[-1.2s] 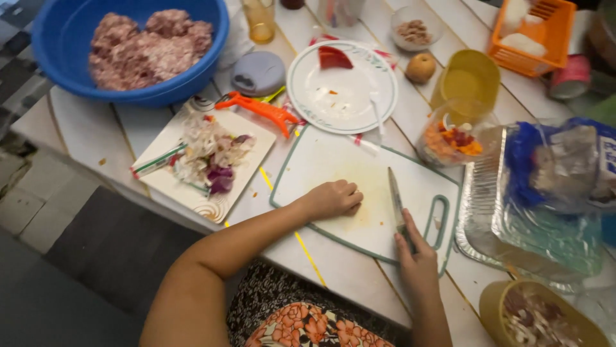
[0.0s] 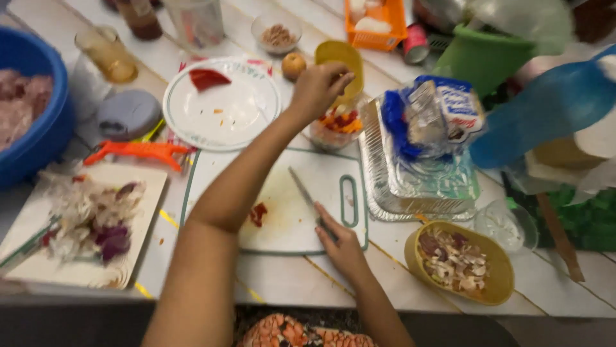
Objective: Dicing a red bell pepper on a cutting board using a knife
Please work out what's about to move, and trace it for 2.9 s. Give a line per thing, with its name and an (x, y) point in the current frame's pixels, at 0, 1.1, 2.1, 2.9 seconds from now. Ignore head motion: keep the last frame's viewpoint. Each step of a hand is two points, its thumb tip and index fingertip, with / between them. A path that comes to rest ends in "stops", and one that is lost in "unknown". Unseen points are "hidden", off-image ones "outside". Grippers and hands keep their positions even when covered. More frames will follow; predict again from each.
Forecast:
green-handled kitchen knife: (311, 202) (316, 201) (315, 202) (327, 195)
handful of diced red bell pepper: (258, 214) (230, 208) (233, 110) hidden
left hand: (354, 75)/(348, 83) (239, 221)/(240, 218) (229, 104)/(237, 136) (322, 88)/(329, 68)
right hand: (317, 231)/(317, 204) (325, 229)/(322, 205) (325, 229)/(321, 204) (330, 226)/(333, 200)

